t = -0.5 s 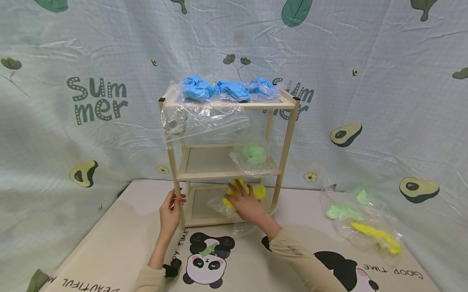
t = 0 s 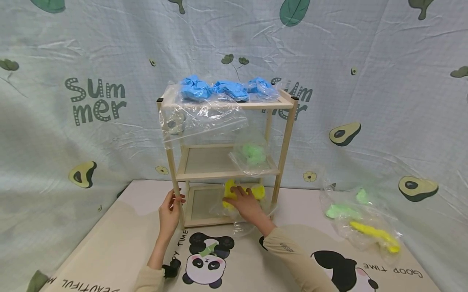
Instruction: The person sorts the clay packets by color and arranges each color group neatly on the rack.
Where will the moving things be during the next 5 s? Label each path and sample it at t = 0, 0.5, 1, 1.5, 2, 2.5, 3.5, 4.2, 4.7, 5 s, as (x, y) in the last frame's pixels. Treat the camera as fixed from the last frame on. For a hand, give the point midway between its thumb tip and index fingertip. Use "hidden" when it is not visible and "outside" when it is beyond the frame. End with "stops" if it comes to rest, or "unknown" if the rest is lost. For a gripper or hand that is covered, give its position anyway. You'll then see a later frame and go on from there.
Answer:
right hand: (229, 200) (226, 209) (224, 209) (225, 206) (228, 209) (249, 214) (338, 221) (357, 223) (354, 229) (353, 231)

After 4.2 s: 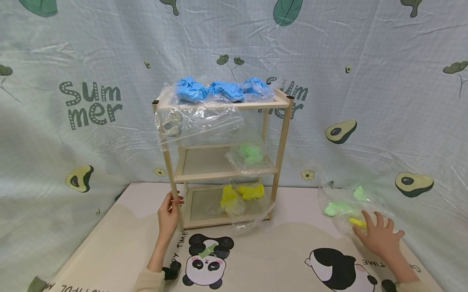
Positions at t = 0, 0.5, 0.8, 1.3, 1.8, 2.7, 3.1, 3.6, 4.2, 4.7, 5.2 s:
long yellow clay packet: (372, 229) (372, 229) (371, 232) (365, 238) (349, 239) (298, 230) (276, 225) (243, 213) (223, 206) (216, 203) (206, 208)
right hand: (355, 220) (353, 226) (352, 228) (347, 234) (332, 234) (285, 226) (265, 224) (233, 216) (220, 208) (211, 208) (203, 215)

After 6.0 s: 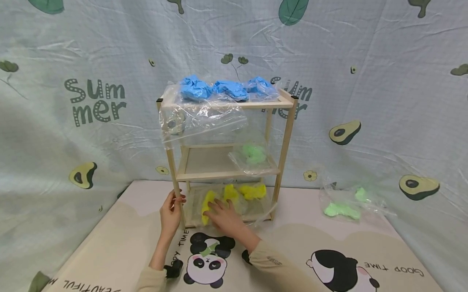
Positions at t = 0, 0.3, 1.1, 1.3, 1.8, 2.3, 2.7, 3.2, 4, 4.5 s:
right hand: (205, 217) (202, 209) (201, 211) (201, 212) (213, 213) (256, 211) (305, 199) (320, 203) (324, 208) (323, 213)

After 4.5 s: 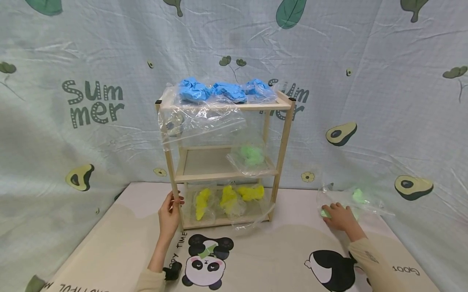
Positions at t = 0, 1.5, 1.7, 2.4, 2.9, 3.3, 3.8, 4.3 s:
long green clay packet: (335, 213) (324, 215) (322, 214) (300, 208) (264, 184) (238, 163) (230, 151) (227, 152)
right hand: (320, 214) (313, 216) (311, 214) (290, 207) (258, 185) (235, 164) (226, 151) (222, 156)

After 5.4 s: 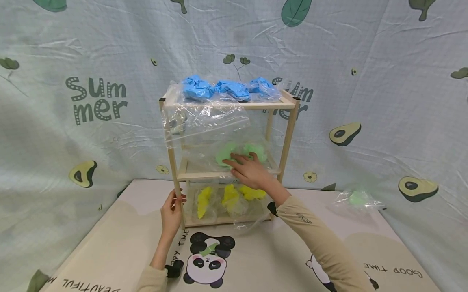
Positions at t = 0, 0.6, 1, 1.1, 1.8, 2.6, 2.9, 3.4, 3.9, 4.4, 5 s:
round green clay packet: (358, 199) (358, 199) (358, 199) (358, 199) (358, 199) hidden hidden (361, 198) (364, 199) (366, 207) (360, 218)
right hand: (224, 166) (227, 166) (234, 169) (237, 172) (287, 186) (342, 191) (349, 189) (345, 201) (347, 211) (344, 213) (347, 221)

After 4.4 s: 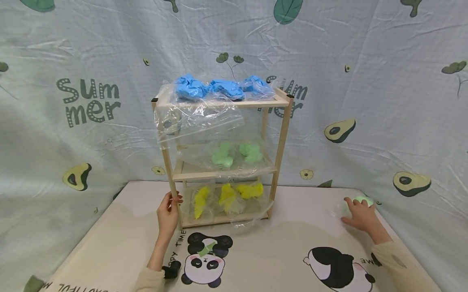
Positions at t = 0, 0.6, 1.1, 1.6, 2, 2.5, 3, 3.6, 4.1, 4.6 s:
round green clay packet: (361, 203) (356, 214) (347, 220) (335, 221) (322, 219) (307, 205) (277, 182) (232, 154) (206, 146) (197, 142)
right hand: (341, 210) (343, 217) (339, 222) (328, 222) (314, 222) (297, 213) (274, 195) (235, 168) (208, 148) (193, 144)

